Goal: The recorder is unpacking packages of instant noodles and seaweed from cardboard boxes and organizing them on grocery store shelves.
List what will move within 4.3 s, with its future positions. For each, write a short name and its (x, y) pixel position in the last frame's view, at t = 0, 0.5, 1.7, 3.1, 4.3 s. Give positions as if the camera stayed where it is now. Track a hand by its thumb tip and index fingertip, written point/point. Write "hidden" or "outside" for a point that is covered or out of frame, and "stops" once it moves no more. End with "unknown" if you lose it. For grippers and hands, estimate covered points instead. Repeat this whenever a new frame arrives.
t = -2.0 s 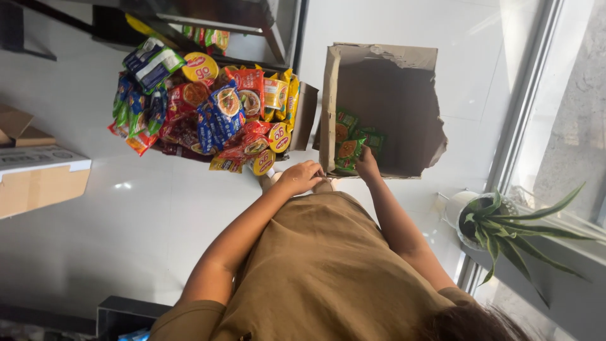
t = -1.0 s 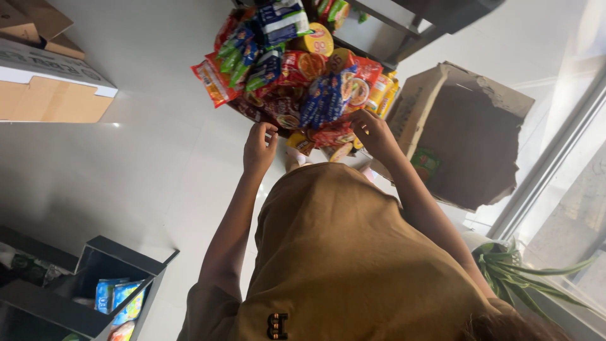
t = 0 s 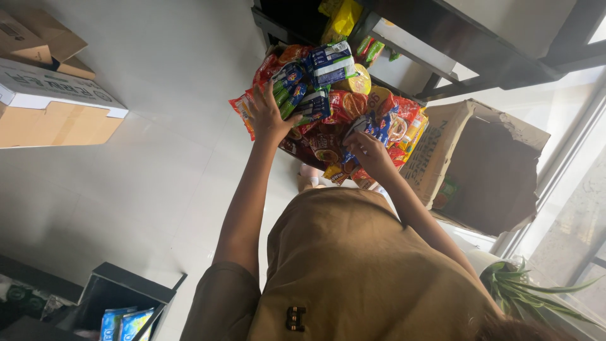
blue and green noodle packet: (293, 100) (289, 97) (474, 198) (471, 190) hidden
blue and green noodle packet: (286, 81) (286, 80) (425, 188) (440, 201) hidden
left hand: (301, 118)/(269, 80) (290, 110)/(276, 74) (428, 190)/(425, 169) (434, 201)/(423, 197) (321, 135)/(313, 116)
right hand: (351, 147)/(347, 142) (351, 142)/(348, 139) (475, 205)/(487, 203) (461, 208)/(451, 201) (388, 129)/(383, 114)

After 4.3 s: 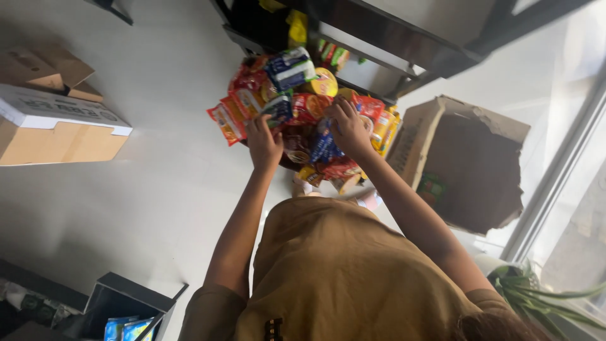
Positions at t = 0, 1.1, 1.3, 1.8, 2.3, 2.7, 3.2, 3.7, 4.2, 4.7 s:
torn open cardboard box: (459, 163) (459, 163) (459, 163) (459, 163) (459, 163) (459, 163) (459, 163) (459, 163) (453, 159) (436, 157)
bunch of blue and green noodle packets: (291, 69) (317, 74) (331, 75) (330, 128) (352, 129) (382, 165) (437, 204) (480, 239) (482, 232) (517, 238)
blue and green noodle packet: (277, 109) (277, 109) (277, 109) (267, 101) (281, 105) (285, 108) (361, 131) (451, 203) hidden hidden
left hand: (279, 134)/(267, 116) (284, 80)/(268, 70) (291, 77)/(289, 56) (276, 128)/(276, 123) (287, 125)/(273, 99) (290, 121)/(284, 103) (368, 150)/(365, 145) (457, 199)/(454, 193) (436, 225)/(434, 211) (452, 232)/(442, 212)
right hand: (336, 124)/(329, 109) (315, 87)/(321, 67) (330, 87)/(338, 72) (339, 118)/(329, 111) (362, 117)/(351, 116) (402, 156)/(390, 151) (465, 202)/(451, 193) (510, 244)/(498, 236) (513, 235)/(502, 231) (553, 242)/(540, 235)

